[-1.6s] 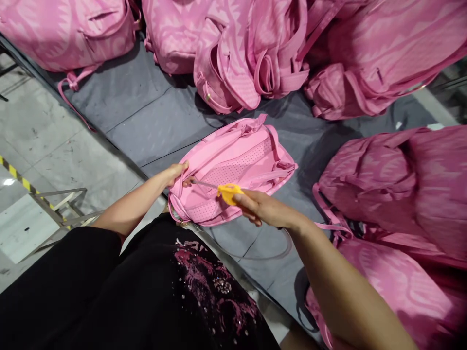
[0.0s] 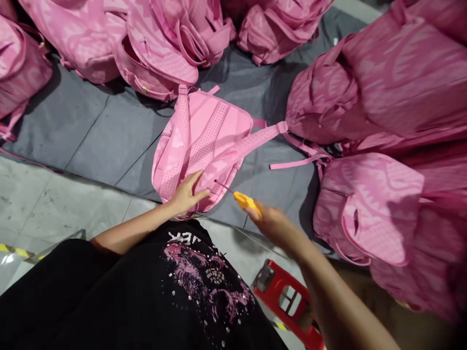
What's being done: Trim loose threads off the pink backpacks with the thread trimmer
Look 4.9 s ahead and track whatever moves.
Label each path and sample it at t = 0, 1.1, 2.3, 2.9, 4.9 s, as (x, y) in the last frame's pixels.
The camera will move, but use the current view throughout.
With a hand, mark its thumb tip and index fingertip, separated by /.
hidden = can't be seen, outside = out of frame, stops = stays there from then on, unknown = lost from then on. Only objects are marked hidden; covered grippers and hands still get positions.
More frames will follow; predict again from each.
yellow thread trimmer: (247, 203) (221, 219) (194, 230) (202, 233) hidden
pink patterned backpack: (203, 151) (212, 145) (214, 146) (270, 143) (230, 155)
left hand: (202, 185)/(198, 170) (169, 149)/(184, 160) (196, 206)/(214, 193) (231, 161)/(225, 133) (252, 147)/(228, 151)
right hand: (245, 205)/(243, 204) (219, 223)/(221, 222) (192, 233)/(189, 233) (195, 238)/(203, 226) (254, 188)/(255, 194)

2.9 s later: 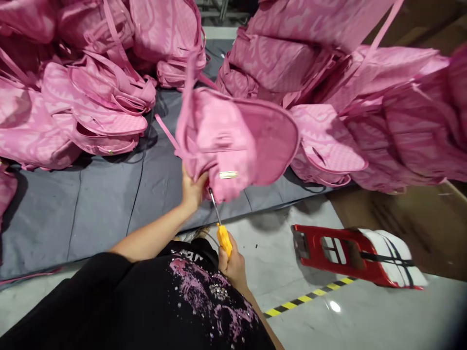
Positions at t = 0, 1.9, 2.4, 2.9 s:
yellow thread trimmer: (225, 239) hidden (220, 221) hidden
pink patterned backpack: (226, 144) (206, 166) (204, 165) (212, 165)
left hand: (209, 169)/(194, 153) (217, 153)/(203, 164) (205, 144)/(198, 160) (215, 147)/(206, 161)
right hand: (221, 247)/(222, 233) (239, 179)/(243, 182) (232, 215)/(236, 219) unknown

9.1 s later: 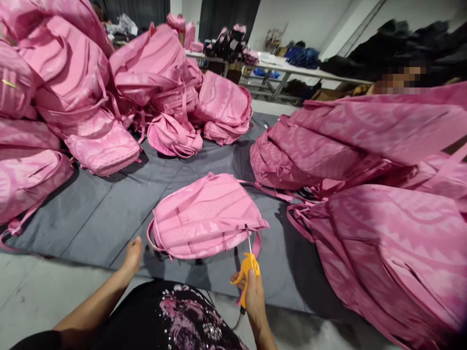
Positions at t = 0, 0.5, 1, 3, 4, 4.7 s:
yellow thread trimmer: (249, 270) (241, 248) (237, 234) (227, 310) hidden (234, 309)
pink patterned backpack: (207, 217) (207, 225) (214, 229) (220, 222) (226, 219) (223, 213)
right hand: (250, 268)/(241, 266) (240, 243)/(238, 246) (234, 235)/(238, 239) (224, 318)/(229, 326) unknown

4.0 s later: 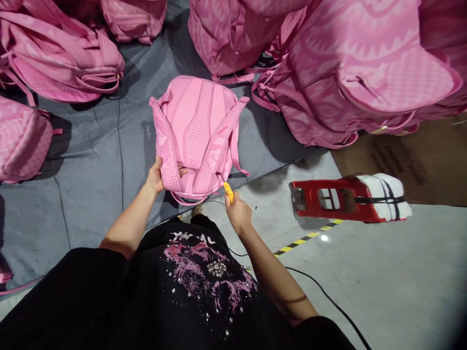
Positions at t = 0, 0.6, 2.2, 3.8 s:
yellow thread trimmer: hidden (235, 197) (214, 215) hidden
pink patterned backpack: (197, 136) (191, 130) hidden (191, 168)

